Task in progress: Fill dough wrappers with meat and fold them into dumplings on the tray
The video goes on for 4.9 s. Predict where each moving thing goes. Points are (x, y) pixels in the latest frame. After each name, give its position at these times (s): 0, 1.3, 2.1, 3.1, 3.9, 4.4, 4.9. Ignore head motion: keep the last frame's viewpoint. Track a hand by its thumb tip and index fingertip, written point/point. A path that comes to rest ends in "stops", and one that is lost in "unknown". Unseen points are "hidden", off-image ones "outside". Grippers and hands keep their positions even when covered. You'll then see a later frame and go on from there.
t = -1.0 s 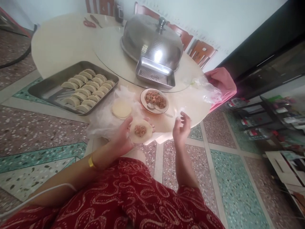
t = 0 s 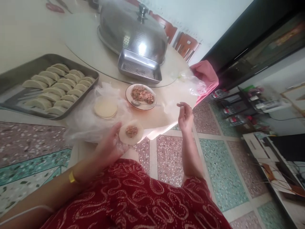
round dough wrapper with meat filling: (132, 132) (125, 135) (119, 133) (120, 130) (112, 125) (124, 125) (125, 125)
left hand: (124, 124)/(135, 120) (112, 121)/(131, 119) (100, 119)/(124, 118) (100, 115)/(128, 116) (88, 111)/(117, 111) (104, 112)/(127, 111) (107, 111)/(132, 112)
right hand: (182, 107)/(178, 104) (135, 120)/(124, 117) (173, 95)/(165, 92) (136, 131)/(127, 120) (138, 133)/(126, 123) (178, 106)/(172, 105) (155, 127)/(147, 117)

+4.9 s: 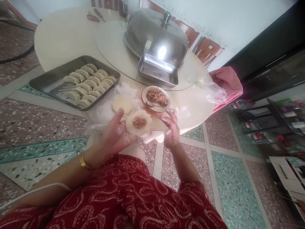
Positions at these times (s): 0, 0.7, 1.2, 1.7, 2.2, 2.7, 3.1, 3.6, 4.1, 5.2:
round dough wrapper with meat filling: (139, 123) (131, 121) (133, 118) (138, 119) (132, 118) (134, 116) (140, 118) (141, 117) (134, 116) (148, 124)
left hand: (125, 108)/(146, 112) (113, 106)/(136, 108) (116, 103)/(136, 103) (121, 104)/(140, 106) (114, 102)/(136, 105) (117, 101)/(137, 99) (125, 104)/(141, 103) (125, 103)/(145, 103) (116, 104)/(137, 104) (135, 110)/(153, 113)
right hand: (167, 129)/(161, 118) (147, 139)/(141, 120) (195, 114)/(189, 110) (186, 131)/(176, 120) (152, 144)/(141, 132) (189, 118)/(186, 109) (191, 112)/(184, 110) (193, 126)/(181, 112) (146, 151)/(138, 135) (196, 110)/(188, 109)

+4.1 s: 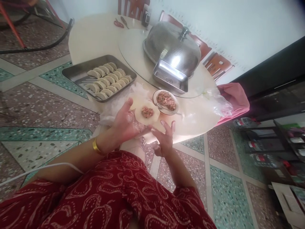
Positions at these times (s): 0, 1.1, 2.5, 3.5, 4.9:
round dough wrapper with meat filling: (147, 113) (158, 123) (147, 122) (146, 113) (155, 121)
left hand: (134, 99)/(151, 102) (148, 108)/(164, 113) (142, 108)/(158, 111) (132, 98)/(151, 102) (150, 105)/(166, 109)
right hand: (155, 145)/(150, 129) (203, 117)/(194, 116) (149, 127)/(146, 113) (157, 143)/(151, 133) (160, 128)/(167, 125)

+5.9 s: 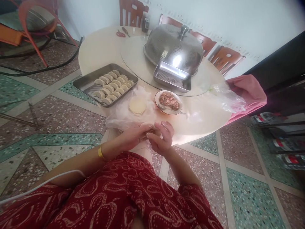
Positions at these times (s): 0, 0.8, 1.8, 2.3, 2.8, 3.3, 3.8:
round dough wrapper with meat filling: (150, 132) (151, 126) (150, 130) (151, 132) (152, 128) (149, 121) (137, 123)
left hand: (154, 127)/(155, 132) (152, 115)/(159, 118) unknown
right hand: (150, 136)/(147, 137) (153, 135)/(153, 134) (150, 137)/(148, 140) (154, 131)/(151, 131) (154, 127)/(149, 120) (153, 124)/(149, 123) (143, 124)/(141, 120)

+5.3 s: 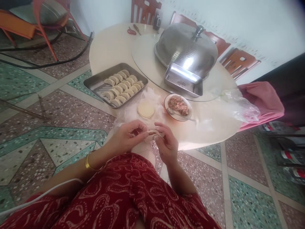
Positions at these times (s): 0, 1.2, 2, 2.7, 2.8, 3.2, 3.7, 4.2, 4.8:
left hand: (148, 133)/(146, 135) (147, 136)/(148, 134) (146, 137)/(145, 140) (147, 140)/(151, 139) (149, 139)/(150, 138) (144, 137)/(143, 136) (141, 133)/(139, 136) (144, 133)/(142, 136) (143, 138)/(149, 137)
right hand: (155, 137)/(155, 130) (154, 141)/(153, 139) (150, 142)/(148, 141) (151, 139)/(148, 130) (152, 139)/(149, 131) (154, 135)/(150, 132) (149, 138)/(144, 136) (147, 138)/(144, 137) (147, 138)/(144, 131)

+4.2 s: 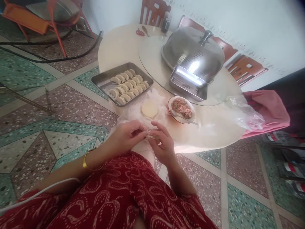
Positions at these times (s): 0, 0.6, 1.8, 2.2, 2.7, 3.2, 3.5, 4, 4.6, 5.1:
round dough wrapper with meat filling: (149, 136) (151, 134) (141, 126) (131, 123) (132, 119) (139, 123) (141, 126) (149, 131) (149, 130) (147, 128)
left hand: (147, 132)/(145, 135) (146, 137)/(152, 136) (143, 129)/(148, 120) (135, 126)/(138, 113) (132, 117)/(139, 112) (139, 122)/(148, 116) (148, 130)/(151, 117) (149, 131)/(155, 123) (149, 134)/(149, 134) (148, 130)/(147, 130)
right hand: (150, 137)/(147, 136) (150, 137)/(147, 130) (145, 129)/(140, 123) (137, 123)/(133, 110) (148, 129)/(145, 124) (146, 126)/(147, 125) (150, 128)/(149, 127) (160, 130)/(156, 129) (157, 125)/(154, 127) (153, 126)/(150, 127)

